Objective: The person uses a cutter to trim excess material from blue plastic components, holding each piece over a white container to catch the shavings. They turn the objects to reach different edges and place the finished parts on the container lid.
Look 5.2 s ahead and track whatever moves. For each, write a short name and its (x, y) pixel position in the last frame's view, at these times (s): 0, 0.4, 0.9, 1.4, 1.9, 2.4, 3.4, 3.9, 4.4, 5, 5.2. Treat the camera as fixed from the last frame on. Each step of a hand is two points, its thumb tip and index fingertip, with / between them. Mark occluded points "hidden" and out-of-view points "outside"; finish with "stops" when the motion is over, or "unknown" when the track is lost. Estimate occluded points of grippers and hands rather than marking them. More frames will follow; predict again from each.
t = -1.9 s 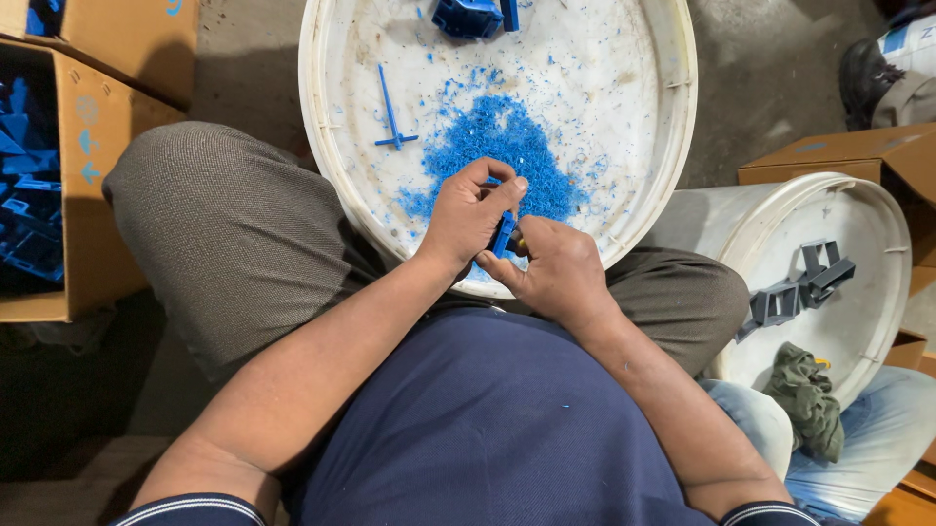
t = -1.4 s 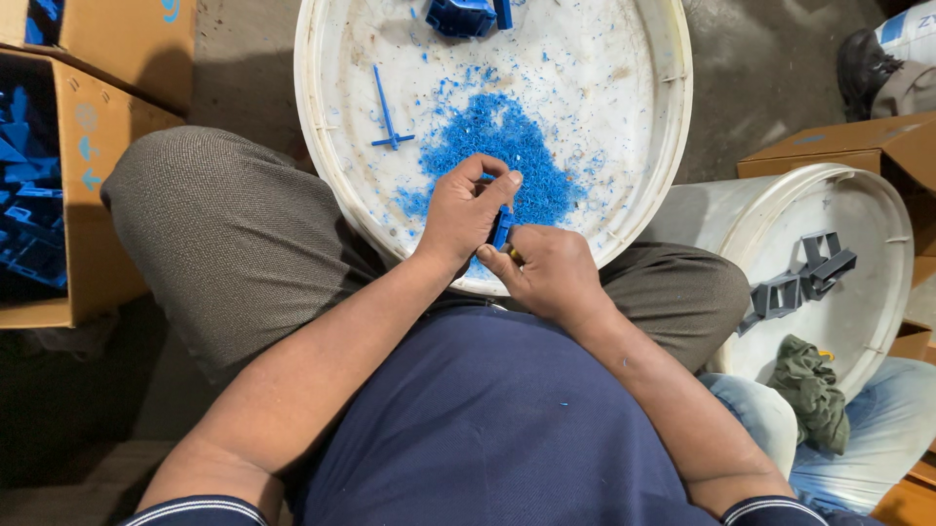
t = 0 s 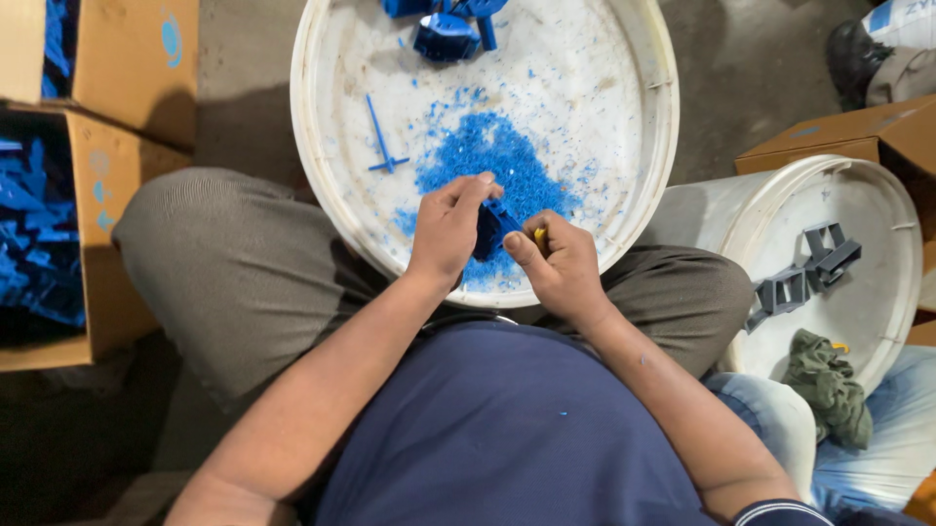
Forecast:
blue plastic component: (490, 231) (494, 236) (496, 237) (496, 233) (495, 236) (499, 232) (509, 211) (490, 227) (480, 227) stops
yellow-handled cutter: (538, 235) (533, 236) (528, 235) (527, 234) (522, 240) (519, 242) (527, 241) (526, 243) (494, 240) stops
left hand: (485, 178)/(499, 194) (488, 184)/(487, 217) (488, 186)/(491, 218) (488, 186)/(493, 216) (490, 185)/(492, 218) (494, 186)/(490, 222) (500, 221)/(497, 218) (499, 190)/(492, 205) (483, 171)/(466, 209) stops
right hand: (504, 237)/(523, 242) (486, 268)/(529, 239) (478, 277)/(530, 241) (475, 275)/(531, 240) (474, 278)/(527, 244) (472, 273)/(523, 248) (495, 245)/(530, 253) (504, 246)/(517, 253) (499, 242)/(496, 237) stops

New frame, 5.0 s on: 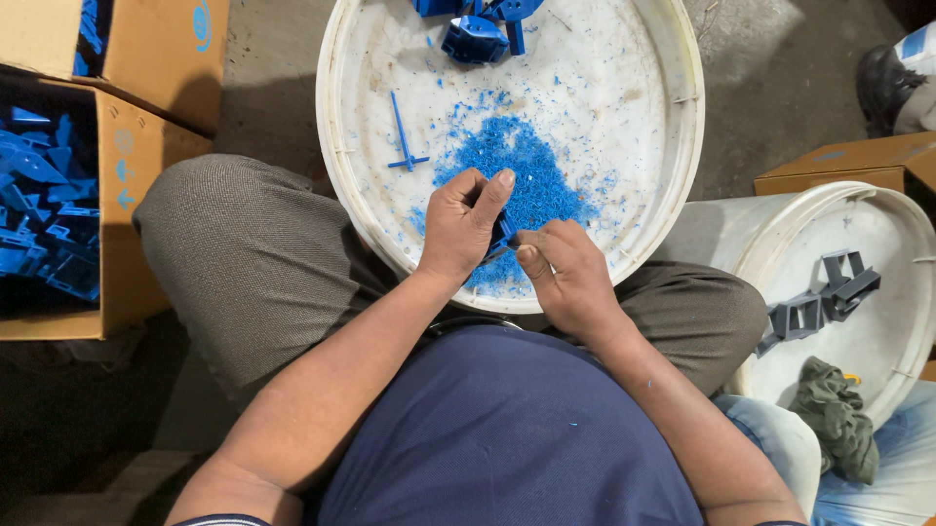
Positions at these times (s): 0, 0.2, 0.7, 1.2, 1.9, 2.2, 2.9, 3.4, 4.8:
yellow-handled cutter: (512, 247) (510, 248) (511, 248) (509, 248) (542, 238) (538, 241) (532, 251) stops
left hand: (509, 176)/(487, 214) (508, 176)/(487, 214) (512, 179)/(487, 216) (508, 175)/(489, 211) (524, 192)/(509, 218) (524, 193)/(510, 218) (526, 191)/(507, 219) (519, 184)/(506, 212) (513, 182)/(503, 213)
right hand: (515, 251)/(517, 240) (514, 251)/(516, 241) (514, 252)/(517, 240) (542, 227)/(526, 222) (495, 283)/(537, 240) (491, 288)/(538, 246) (489, 280)/(532, 255) (491, 276)/(534, 267) (489, 276)/(536, 265)

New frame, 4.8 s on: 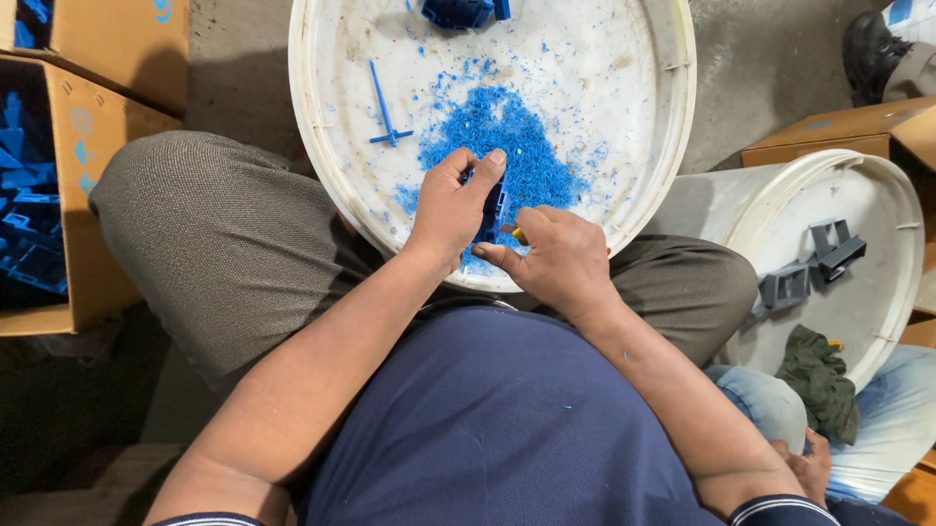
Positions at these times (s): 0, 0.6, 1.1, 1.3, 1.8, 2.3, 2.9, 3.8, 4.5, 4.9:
yellow-handled cutter: (518, 234) (530, 219) (528, 230) (533, 219) (528, 217) (528, 220) (527, 218) (521, 234) (523, 228) (518, 233)
left hand: (499, 154)/(489, 187) (467, 148)/(480, 172) (469, 150)/(481, 177) (478, 147)/(476, 175) (496, 158)/(483, 179) (499, 158)/(488, 178) (499, 159)/(486, 180) (510, 164)/(493, 178) (495, 154)/(484, 195) (490, 153)/(481, 195)
right hand: (476, 254)/(525, 241) (495, 229)/(529, 245) (498, 226)/(529, 244) (492, 234)/(525, 230) (484, 245)/(529, 226) (482, 246)/(530, 227) (481, 245)/(529, 226) (486, 246)/(528, 252) stops

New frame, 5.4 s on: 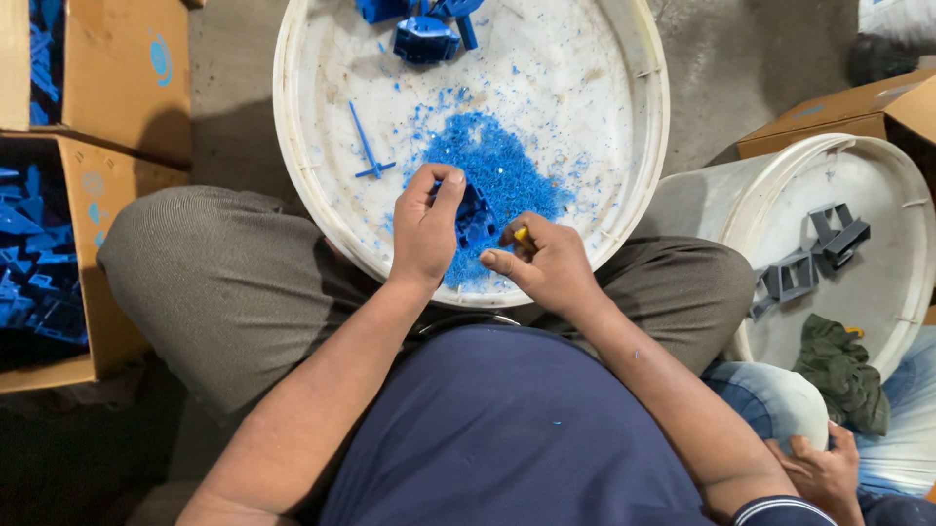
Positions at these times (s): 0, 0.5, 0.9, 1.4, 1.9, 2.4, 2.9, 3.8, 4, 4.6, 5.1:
blue plastic component: (472, 215) (365, 280) (484, 238) (485, 241) (485, 243) (484, 242) (482, 244) (482, 228) (484, 222) (492, 227) (491, 229)
yellow-handled cutter: (521, 235) (401, 256) (516, 225) (514, 230) (513, 232) (512, 232) (509, 241) (509, 254) (522, 234) stops
left hand: (456, 182)/(462, 189) (346, 252)/(329, 244) (483, 191)/(479, 194) (484, 194)/(475, 200) (484, 193)/(474, 199) (482, 192)/(470, 200) (484, 193)/(470, 199) (476, 183)/(467, 189) (473, 183)/(476, 184) (480, 189)/(484, 207) (483, 189)/(481, 210)
right hand: (491, 262)/(517, 251) (390, 269)/(388, 264) (483, 270)/(511, 229) (476, 282)/(512, 236) (475, 283)/(512, 239) (474, 282)/(512, 236) (471, 276)/(511, 249) (475, 262)/(517, 263) (492, 246)/(511, 239) (486, 253)/(525, 236) (483, 254)/(520, 237)

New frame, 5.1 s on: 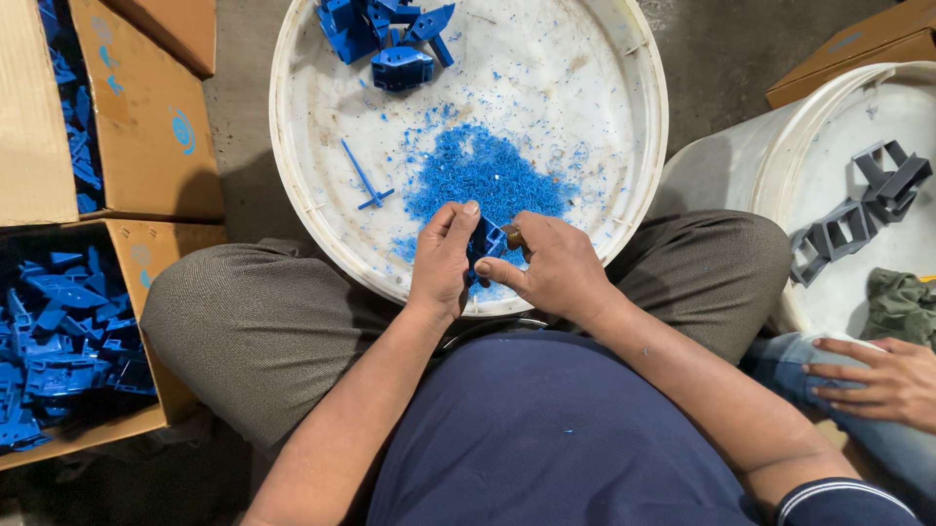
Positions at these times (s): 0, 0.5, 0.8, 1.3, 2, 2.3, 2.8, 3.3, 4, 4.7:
yellow-handled cutter: (513, 237) (513, 236) (505, 238) (503, 258) (507, 241) (506, 253) (512, 235) (514, 244) (516, 230) (505, 243)
left hand: (471, 205)/(473, 225) (471, 206)/(477, 225) (470, 205)/(473, 227) (456, 202)/(465, 223) (464, 208)/(469, 227) (463, 208)/(468, 222) (469, 212)/(465, 217) (480, 226)/(470, 220) (466, 208)/(474, 219) (470, 207)/(472, 234)
right hand: (478, 271)/(517, 245) (475, 269)/(517, 243) (471, 268)/(509, 243) (477, 272)/(511, 274) (473, 269)/(514, 248) (476, 264)/(520, 263) (480, 260)/(518, 250) (480, 261)/(524, 260) (479, 270)/(515, 239) (472, 295)/(511, 247)

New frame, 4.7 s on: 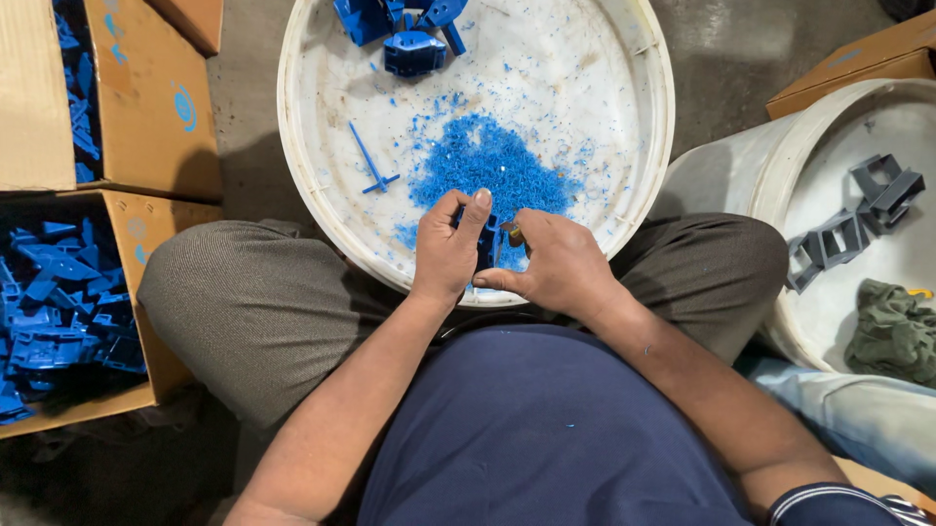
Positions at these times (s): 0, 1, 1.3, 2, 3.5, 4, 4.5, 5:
blue plastic component: (487, 240) (490, 240) (492, 240) (494, 238) (495, 274) (483, 262) (516, 276) (503, 247)
yellow-handled cutter: (515, 235) (516, 240) (515, 242) (518, 240) hidden (511, 289) (554, 251) (537, 249)
left hand: (483, 197)/(482, 225) (488, 194)/(486, 223) (489, 193)/(488, 221) (492, 189)/(489, 220) (490, 223)/(487, 227) (469, 210)/(471, 232) (512, 225)/(516, 238) (490, 195)/(486, 214)
right hand: (480, 285)/(521, 240) (477, 282)/(518, 241) (481, 279)/(518, 249) (485, 279)/(523, 246) (473, 263)/(504, 236) (468, 243)/(488, 205) (517, 278)/(539, 244) (511, 286)/(532, 255)

